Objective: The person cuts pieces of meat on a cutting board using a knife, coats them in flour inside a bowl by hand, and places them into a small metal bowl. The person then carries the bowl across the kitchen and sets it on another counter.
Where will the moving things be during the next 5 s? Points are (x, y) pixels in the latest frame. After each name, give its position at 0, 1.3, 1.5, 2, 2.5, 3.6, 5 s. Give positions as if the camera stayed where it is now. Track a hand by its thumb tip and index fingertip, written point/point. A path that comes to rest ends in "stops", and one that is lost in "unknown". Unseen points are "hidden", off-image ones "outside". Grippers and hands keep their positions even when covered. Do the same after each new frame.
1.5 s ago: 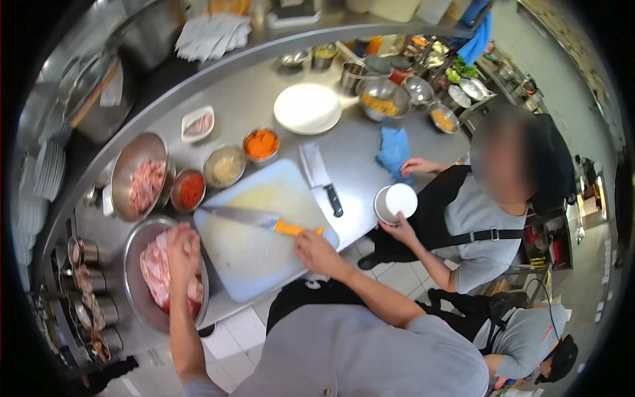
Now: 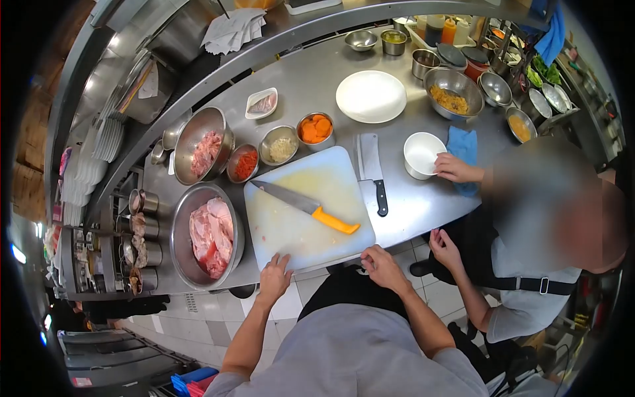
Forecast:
left hand: (292, 272)/(288, 256) (290, 272)/(288, 259) (290, 271)/(287, 259) (287, 274)/(284, 264) (263, 384)/(261, 383) (320, 375)/(319, 376) outside/(311, 395)
right hand: (365, 262)/(366, 258) (422, 67)/(449, 34) (433, 99)/(445, 85) (342, 176)/(344, 168) (232, 350)/(233, 348) unknown

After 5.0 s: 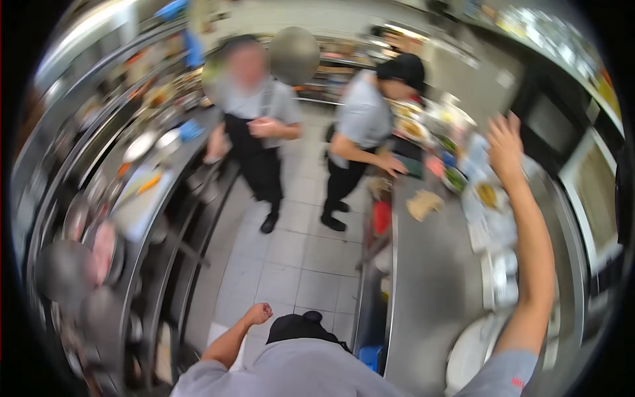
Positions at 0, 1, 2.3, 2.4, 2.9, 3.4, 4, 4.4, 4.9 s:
left hand: (270, 312)/(268, 311) (211, 345)/(210, 346) outside (257, 396)/(261, 396) outside outside outside outside outside
right hand: (490, 147)/(490, 132) (577, 238)/(588, 237) (126, 316)/(125, 314) (121, 333)/(121, 332) (87, 367)/(88, 367) unknown

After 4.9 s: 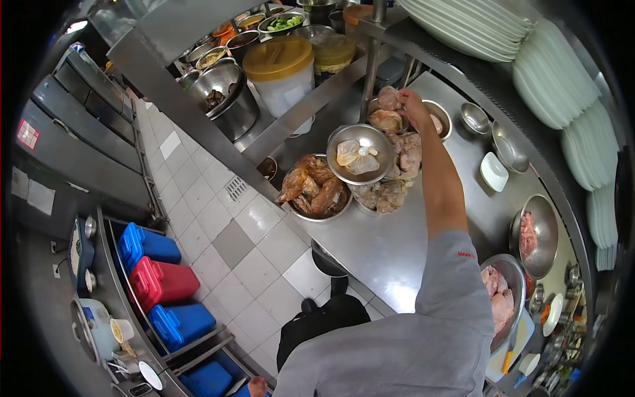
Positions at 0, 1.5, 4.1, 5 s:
raw chicken piece: (389, 98) outside (520, 365) (520, 365)
blue cloth: (524, 378) (524, 378) (529, 376) (530, 389)
left hand: (262, 378)/(260, 377) (422, 391)/(423, 391) unknown
right hand: (396, 95)/(392, 94) outside (529, 381)/(530, 380) outside

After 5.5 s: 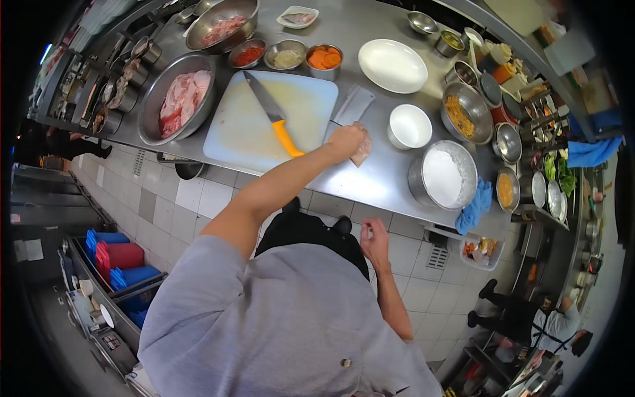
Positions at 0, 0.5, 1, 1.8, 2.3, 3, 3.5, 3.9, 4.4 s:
chef's knife with yellow handle: (273, 113) (265, 109) (304, 138) (303, 173) (379, 161) (372, 149) stops
raw chicken piece: (360, 146) (272, 111) (266, 130) (262, 117) (264, 118) (265, 116) (264, 118) (243, 115) (245, 116)
left hand: (357, 143)/(360, 136) (265, 97)/(270, 91) (251, 120)/(256, 118) (242, 95)/(244, 92) (251, 113)/(249, 110) (259, 116)/(253, 111) (255, 119)/(255, 112) (237, 117)/(235, 111) (232, 114)/(230, 109)
right hand: (366, 226)/(367, 223) (279, 150)/(281, 137) (296, 155)/(299, 154) (317, 187)/(316, 193) (373, 174)/(373, 174) (369, 106)/(377, 89) unknown

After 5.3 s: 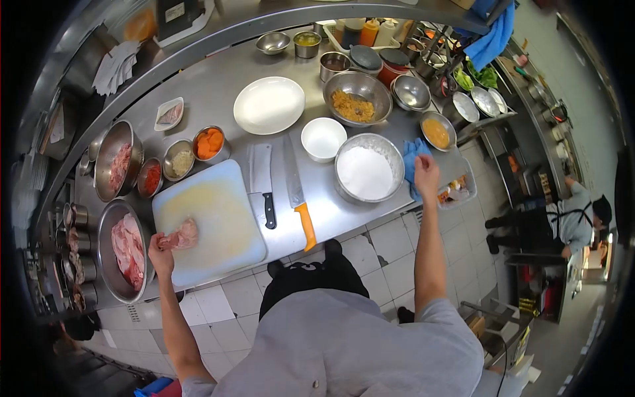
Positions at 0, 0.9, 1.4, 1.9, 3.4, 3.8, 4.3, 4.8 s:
chef's knife with yellow handle: (297, 194) (297, 194) (297, 194) (297, 194) (270, 229) (264, 248) (270, 252) (251, 248)
raw chicken piece: (177, 238) (170, 232) (166, 251) (175, 250) (233, 228) stops
small metal bowl: (272, 44) (266, 57) (273, 50) (243, 59) (186, 199) stops
left hand: (164, 243)/(162, 235) (165, 237)/(157, 234) (159, 258)/(153, 259) (171, 250)/(162, 248) (223, 222)/(216, 221) stops
right hand: (414, 159)/(417, 155) (278, 66)/(273, 57) (284, 63)/(278, 57) (253, 68)/(252, 62) (290, 251)/(292, 243) (288, 269)/(287, 260) (297, 272)/(296, 264) (283, 268)/(279, 259)

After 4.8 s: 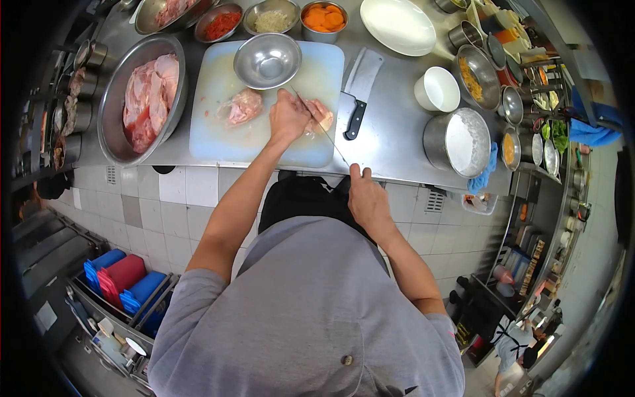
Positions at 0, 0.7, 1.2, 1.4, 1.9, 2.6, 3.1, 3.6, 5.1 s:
chef's knife with yellow handle: (339, 154) (404, 146) (424, 127) (424, 127) (424, 127) (424, 127) (424, 127) (424, 127) (383, 114)
raw chicken piece: (316, 116) (339, 96) (454, 147) (453, 146) (464, 144) (448, 151) (448, 138) (437, 141) (266, 68)
steel pot of flour: (458, 143) (458, 143) (458, 143) (458, 143) (458, 143) (458, 143) (458, 143) (447, 139) (431, 141)
left hand: (306, 109)/(292, 102) (342, 88)/(333, 72) (476, 151)/(479, 141) (469, 147)/(469, 135) (479, 154)/(476, 139) (454, 164)/(454, 158) (461, 139)/(462, 135) (440, 143)/(438, 136) (231, 110)/(233, 102)
right hand: (358, 191)/(360, 179) (405, 172)/(410, 164) (430, 208)/(431, 202) (435, 220)/(434, 215) (434, 221)/(433, 216) (437, 213)/(436, 208) (460, 200)/(459, 193) (460, 173)/(464, 169) (368, 155)/(385, 142)

